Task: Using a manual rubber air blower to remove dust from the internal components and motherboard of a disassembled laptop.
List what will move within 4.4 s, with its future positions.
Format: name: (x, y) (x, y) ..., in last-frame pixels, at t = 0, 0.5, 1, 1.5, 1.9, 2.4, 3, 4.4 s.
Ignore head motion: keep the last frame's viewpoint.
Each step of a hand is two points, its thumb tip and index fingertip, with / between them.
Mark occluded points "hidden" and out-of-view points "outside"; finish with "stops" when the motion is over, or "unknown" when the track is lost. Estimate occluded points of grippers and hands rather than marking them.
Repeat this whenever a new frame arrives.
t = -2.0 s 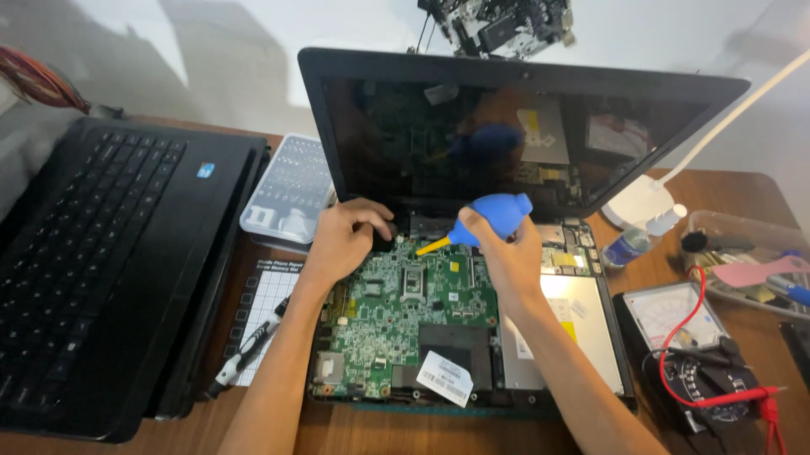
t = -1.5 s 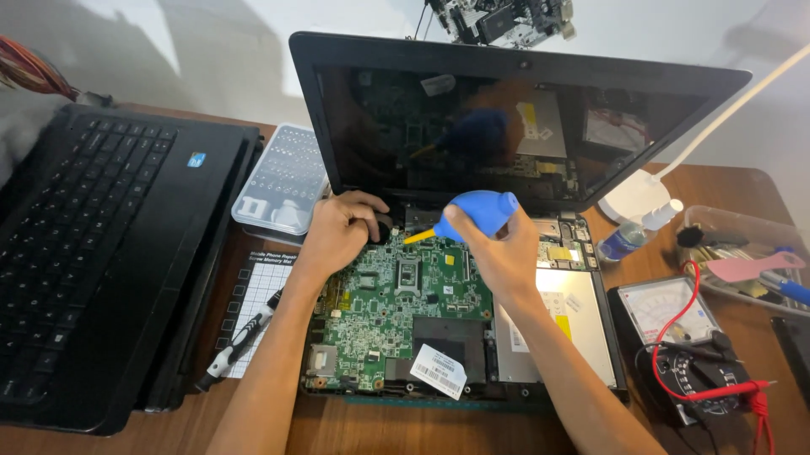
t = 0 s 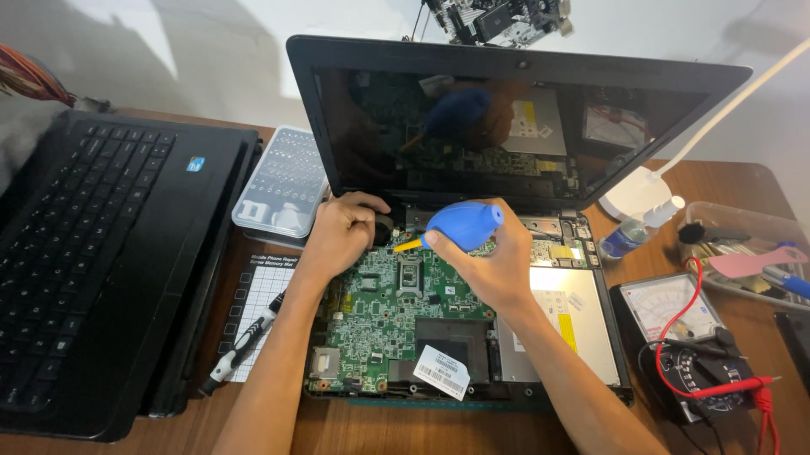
blue rubber air blower with yellow nozzle: (458, 227) (466, 227) (460, 224) (440, 227) (433, 227) (420, 253) (422, 251) (424, 229)
left hand: (359, 224)/(369, 249) (358, 220)/(374, 247) (355, 213)/(387, 232) (354, 206)/(385, 217) (344, 191)/(388, 198) (337, 183)/(388, 200) (332, 182)/(388, 196) (353, 212)/(388, 193)
right hand: (433, 235)/(457, 216) (440, 230)/(463, 215) (447, 220)/(467, 221) (416, 251)/(441, 200) (416, 256)/(445, 195) (412, 282)/(424, 228) (415, 275)/(422, 227) (429, 240)/(424, 210)

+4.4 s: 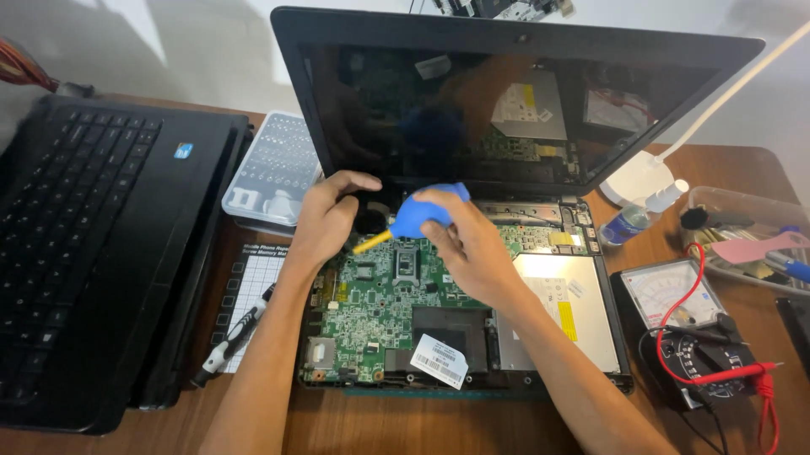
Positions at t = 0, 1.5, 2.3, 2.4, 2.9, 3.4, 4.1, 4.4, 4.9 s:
blue rubber air blower with yellow nozzle: (420, 215) (424, 227) (403, 251) (403, 247) (390, 259) (389, 261) (392, 273) (394, 276) (401, 272)
left hand: (346, 199)/(382, 179) (344, 203)/(384, 197) stops
right hand: (425, 227)/(420, 196) (405, 250)/(421, 226) (405, 260)/(406, 259) (400, 260)/(399, 249) (386, 289)/(380, 248) (387, 287)/(390, 264) (390, 296)/(393, 273) (387, 304)/(391, 276) (393, 291)/(395, 264)

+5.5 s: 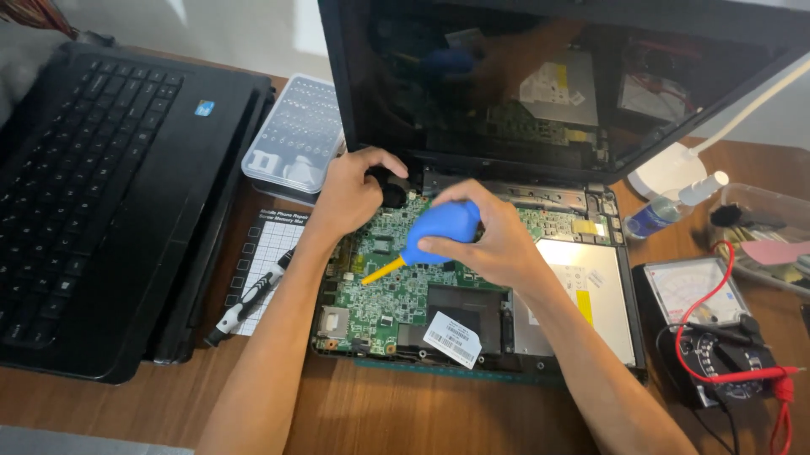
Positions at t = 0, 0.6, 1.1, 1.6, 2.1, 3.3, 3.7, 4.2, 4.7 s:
blue rubber air blower with yellow nozzle: (438, 234) (437, 234) (441, 233) (453, 218) (440, 218) (452, 216) (440, 218) (449, 220) (453, 216)
right hand: (420, 244)/(435, 200) (423, 248)/(443, 222) (427, 239)/(457, 233) (442, 248)/(478, 182) (421, 235)/(483, 164) (438, 216)/(459, 178) (450, 205)/(430, 189) (424, 241)/(431, 188) (428, 237)/(444, 216)

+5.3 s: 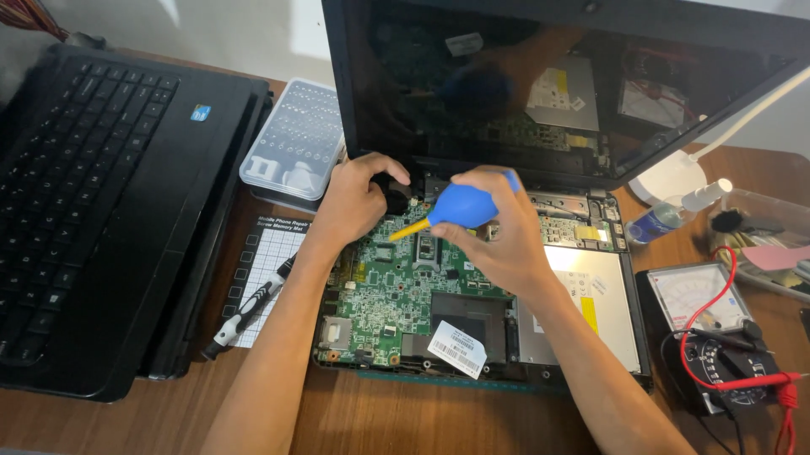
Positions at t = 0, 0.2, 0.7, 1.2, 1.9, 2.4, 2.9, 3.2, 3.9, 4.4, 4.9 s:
blue rubber air blower with yellow nozzle: (463, 207) (464, 207) (456, 214) (456, 221) (444, 240) (443, 238) (441, 240) (439, 236) (434, 243) (437, 238) (437, 237)
right hand: (433, 230)/(456, 177) (432, 230)/(455, 181) (436, 234)/(446, 192) (431, 240)/(444, 197) (420, 260)/(424, 220) (416, 262)/(421, 215) (415, 275)/(422, 204) (419, 262)/(424, 209) (423, 255)/(428, 181) (431, 270)/(436, 209) (423, 269)/(442, 227)

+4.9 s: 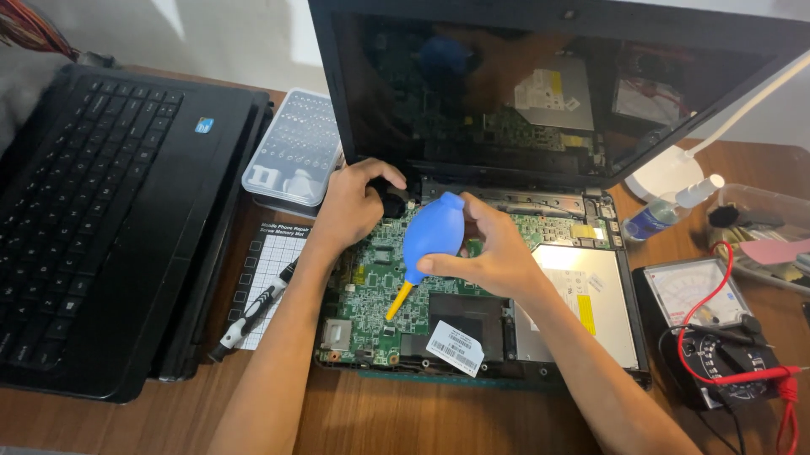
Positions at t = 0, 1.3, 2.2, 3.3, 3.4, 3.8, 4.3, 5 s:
blue rubber air blower with yellow nozzle: (433, 239) (428, 234) (426, 239) (420, 246) (420, 246) (428, 253) (419, 255) (428, 242)
right hand: (419, 270)/(438, 229) (416, 263)/(436, 229) (417, 265)/(429, 220) (413, 273)/(418, 229) (409, 273)/(418, 235) (416, 263)/(433, 240) (412, 285)/(418, 246) (417, 259)/(425, 228)

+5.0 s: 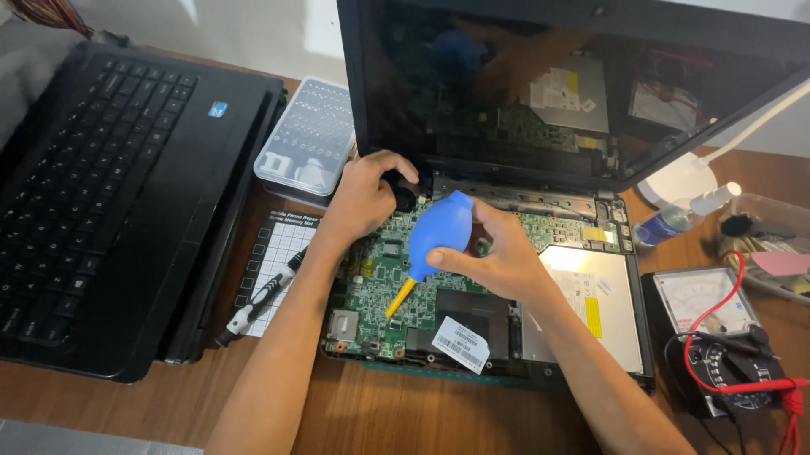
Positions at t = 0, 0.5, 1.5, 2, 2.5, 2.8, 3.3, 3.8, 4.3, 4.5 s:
blue rubber air blower with yellow nozzle: (439, 236) (436, 239) (456, 223) (469, 230) (459, 227) (458, 226) (460, 226) (479, 211) (486, 200) (497, 197)
right hand: (429, 253)/(437, 222) (426, 259)/(436, 222) (438, 230)/(458, 213) (449, 238)/(465, 214) (443, 234)/(453, 218) (441, 244)/(451, 213) (443, 234)/(458, 212) (464, 214)/(481, 184) (483, 186)/(470, 176) (460, 202)/(486, 163)

